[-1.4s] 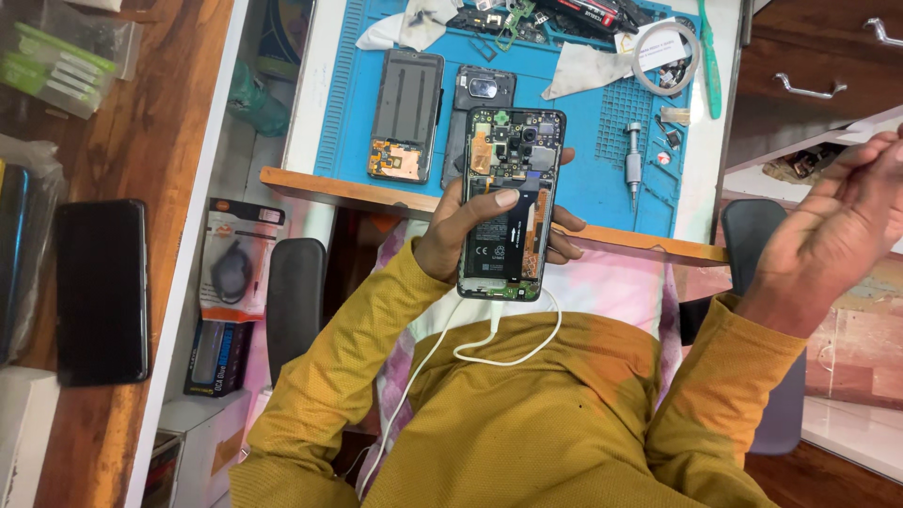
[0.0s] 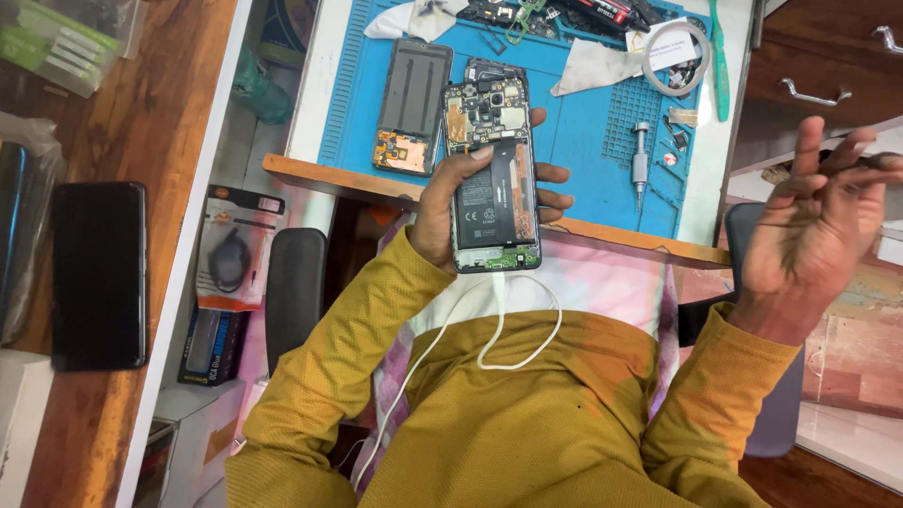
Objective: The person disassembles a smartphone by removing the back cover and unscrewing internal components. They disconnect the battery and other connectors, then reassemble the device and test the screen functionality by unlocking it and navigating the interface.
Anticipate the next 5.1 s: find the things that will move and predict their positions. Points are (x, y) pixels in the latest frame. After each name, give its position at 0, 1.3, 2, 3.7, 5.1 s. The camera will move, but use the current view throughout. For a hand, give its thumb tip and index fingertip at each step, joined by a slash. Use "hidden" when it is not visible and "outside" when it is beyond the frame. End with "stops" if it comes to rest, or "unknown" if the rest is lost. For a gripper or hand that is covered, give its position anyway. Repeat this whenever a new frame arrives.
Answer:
smartphone with back cover removed: (491, 176) (490, 172) (491, 172) (483, 167) (476, 162)
left hand: (481, 149)/(541, 115) (476, 144)/(533, 110) (477, 141)/(534, 111) (470, 136)/(521, 105) (478, 145)/(511, 129)
right hand: (847, 177)/(873, 166) (792, 172)/(864, 134) (868, 170)/(845, 162) unknown

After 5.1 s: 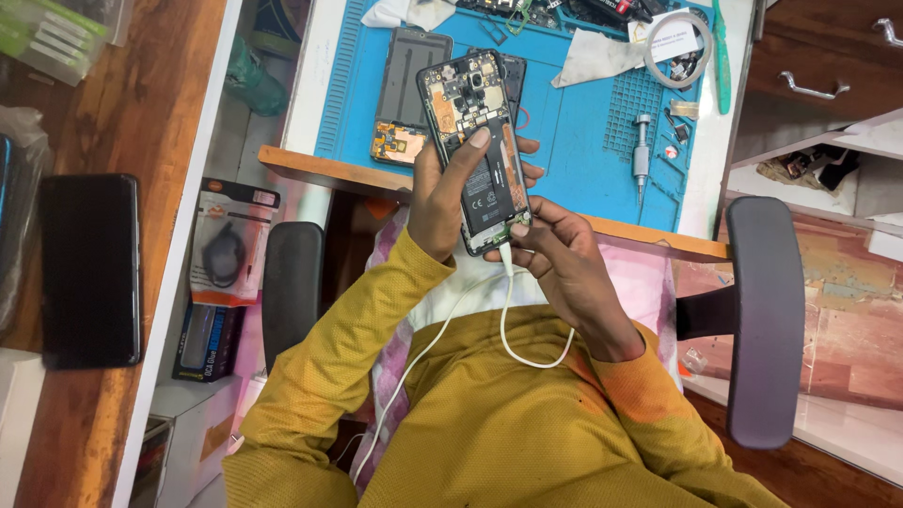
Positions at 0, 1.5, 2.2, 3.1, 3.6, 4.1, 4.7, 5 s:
smartphone with back cover removed: (476, 152) (476, 162) (472, 166) (494, 173) (544, 184) (554, 211) (548, 217) (531, 202)
white charging cable: (562, 358) (562, 358) (562, 358) (562, 358) (629, 345) (643, 369) (638, 368) (626, 354)
left hand: (478, 134)/(512, 119) (483, 140)/(494, 118) (484, 141)/(494, 122) (487, 158)/(464, 77) (541, 166)/(518, 64) (556, 204)/(553, 94) (568, 216)/(555, 102) (542, 185)/(525, 90)
right hand: (518, 225)/(503, 210) (517, 225)/(509, 211) (517, 231)/(510, 210) (542, 252)/(555, 211) (629, 277)/(612, 243) (643, 306)/(638, 263) (640, 307)/(653, 255) (613, 292)/(617, 241)

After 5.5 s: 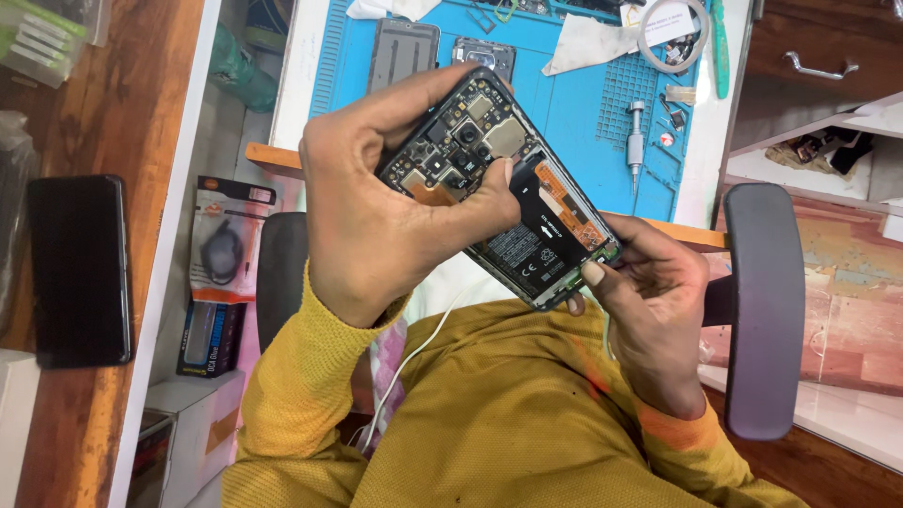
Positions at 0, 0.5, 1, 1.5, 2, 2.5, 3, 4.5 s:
smartphone with back cover removed: (501, 189) (495, 185) (551, 152) (485, 223) (507, 163) (480, 150) (484, 232) (520, 201)
white charging cable: (608, 343) (599, 335) (604, 336) (615, 330) (610, 311) (571, 262) (601, 307) (601, 307)
left hand: (506, 181)/(480, 87) (501, 175)/(473, 80) (495, 197)/(480, 62) (537, 265)/(554, 239) (544, 228)/(541, 207) (542, 224)/(538, 211) (537, 246)/(538, 207) (556, 264)/(543, 245)
right hand: (586, 262)/(581, 218) (577, 253)/(570, 214) (602, 238)/(567, 209) (586, 253)/(549, 225) (610, 198)/(570, 207) (570, 228)/(565, 218) (525, 273)/(533, 224) (569, 194)/(543, 174)

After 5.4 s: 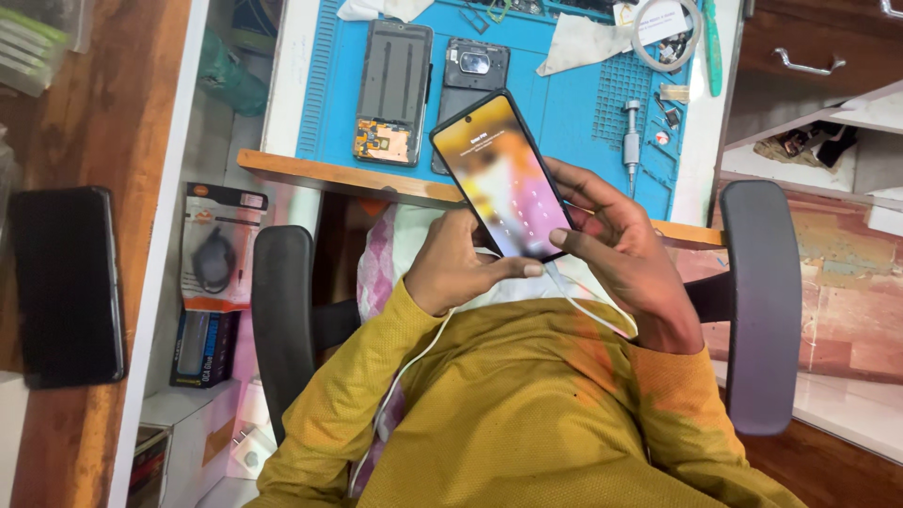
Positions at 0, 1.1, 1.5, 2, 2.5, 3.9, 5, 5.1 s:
smartphone with back cover removed: (504, 179) (452, 151) (445, 156) (461, 154) (464, 163) (583, 162) (459, 112) (462, 114)
white charging cable: (600, 319) (541, 271) (541, 270) (588, 300) (592, 338) (592, 338) (592, 315) (586, 299)
left hand: (541, 271)/(527, 220) (515, 232)/(498, 197) (514, 226)/(499, 196) (518, 245)/(496, 206) (519, 250)/(499, 213) (525, 247)/(521, 229) (464, 203)/(455, 199) (466, 205)/(458, 199)
right hand: (551, 241)/(544, 166) (528, 237)/(532, 204) (536, 229)/(530, 199) (565, 204)/(550, 164) (533, 198)/(525, 166) (690, 139)/(583, 107) (466, 342)/(457, 319) (481, 312)/(467, 286)

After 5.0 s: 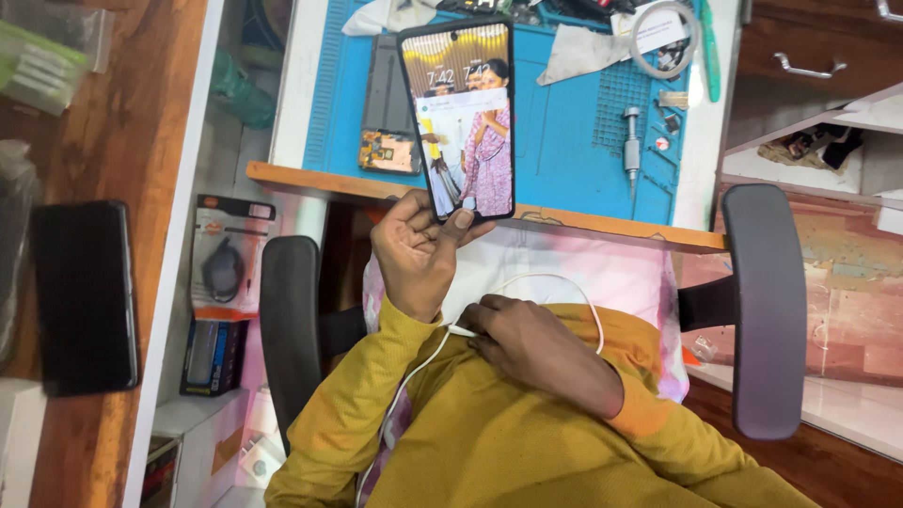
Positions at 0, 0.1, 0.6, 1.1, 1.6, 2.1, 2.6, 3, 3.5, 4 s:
smartphone with back cover removed: (461, 121) (464, 123) (450, 129) (447, 131) (431, 130) (429, 139) (421, 133) (439, 125) (485, 142) (541, 164)
white charging cable: (595, 317) (589, 302) (542, 367) (586, 303) (488, 295) (486, 295) (492, 294) (542, 331) (577, 343) (577, 343)
left hand: (467, 209)/(458, 206) (469, 211)/(462, 205) (472, 215)/(463, 207) (467, 212)/(465, 199) (459, 210)/(465, 202) (459, 209)/(477, 202) (467, 215)/(464, 202) (478, 216)/(478, 208) (495, 232)/(492, 213) (514, 246)/(511, 229)
right hand: (472, 346)/(463, 323) (486, 316)/(471, 290) (466, 296)/(474, 272) (472, 296)/(468, 277) (495, 243)/(500, 225) (493, 243)/(499, 227) (495, 235)/(496, 222) (501, 231)/(498, 226) (554, 198)/(531, 179) (582, 183)/(542, 175)

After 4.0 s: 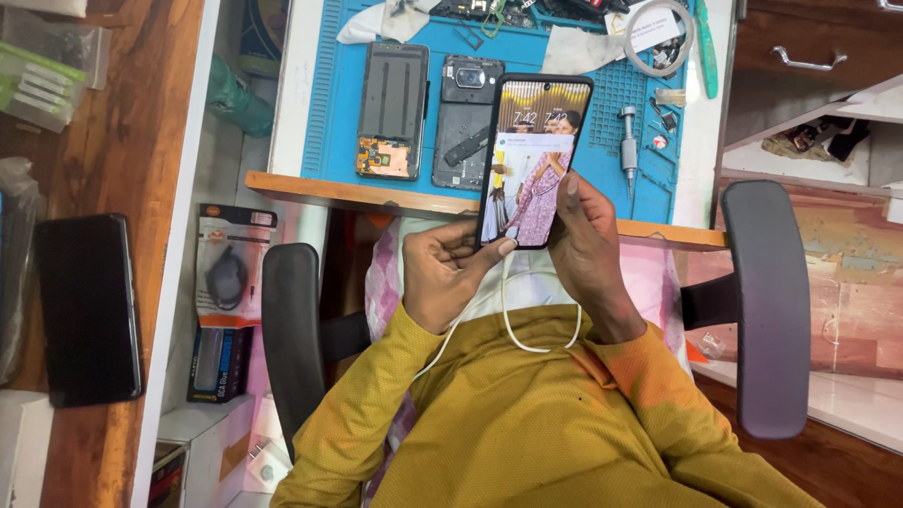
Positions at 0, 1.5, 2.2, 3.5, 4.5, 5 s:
smartphone with back cover removed: (533, 162) (556, 183) (560, 181) (556, 180) (546, 184) (545, 184)
left hand: (509, 245)/(506, 229) (522, 270)/(521, 250) (527, 274)/(517, 253) (524, 266)/(514, 248) stops
right hand: (574, 181)/(536, 173) (637, 159)/(524, 166) (641, 158)/(530, 162) (631, 159)/(527, 159) (621, 165)/(518, 167) (619, 164)/(517, 165)

